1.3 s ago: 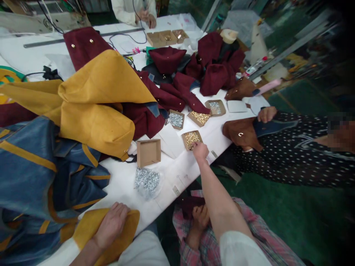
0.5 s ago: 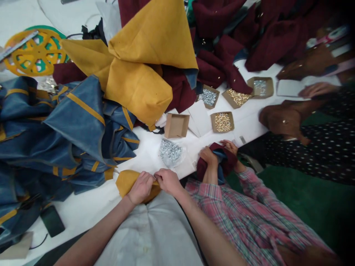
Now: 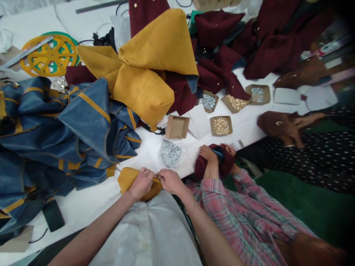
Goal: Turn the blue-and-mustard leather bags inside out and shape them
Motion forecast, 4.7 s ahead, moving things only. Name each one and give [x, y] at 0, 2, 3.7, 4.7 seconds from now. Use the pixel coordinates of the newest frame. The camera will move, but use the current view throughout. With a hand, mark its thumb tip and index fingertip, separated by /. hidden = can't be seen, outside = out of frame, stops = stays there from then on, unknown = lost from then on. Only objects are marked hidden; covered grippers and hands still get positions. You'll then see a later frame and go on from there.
blue-and-mustard leather bag: [138, 185] [133, 195] [137, 195] [139, 189]
right hand: [159, 177]/[156, 180] [140, 197]/[142, 198] [140, 188]/[136, 178] [128, 183]/[133, 173]

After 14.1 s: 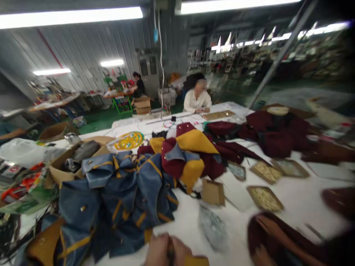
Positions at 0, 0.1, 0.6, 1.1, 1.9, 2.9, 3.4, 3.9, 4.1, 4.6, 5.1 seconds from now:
blue-and-mustard leather bag: [180, 257] outside outside outside outside outside outside [198, 258] [202, 254] [184, 257] [184, 265]
small gold rivet: hidden hidden hidden hidden hidden hidden hidden [274, 197] [249, 189] [224, 210] [183, 241]
left hand: [172, 253]/[171, 244] [168, 261]/[171, 252] outside/[180, 265] outside [160, 265]/[177, 251] [168, 254]/[181, 248] unknown
right hand: [165, 225]/[167, 217] [172, 246]/[170, 237] outside/[184, 265] outside outside/[180, 252] unknown

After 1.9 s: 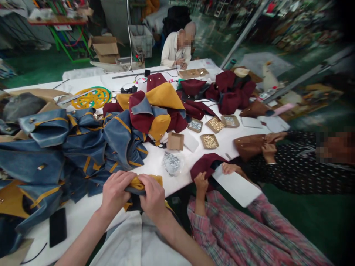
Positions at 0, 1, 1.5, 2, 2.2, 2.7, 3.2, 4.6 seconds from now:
blue-and-mustard leather bag: [139, 188] [139, 191] [150, 184] [157, 178] [159, 175] [145, 179] stops
small gold rivet: hidden hidden hidden [214, 138] [200, 134] [179, 149] [145, 171] [145, 172]
left hand: [124, 187]/[136, 176] [132, 180]/[142, 175] unknown

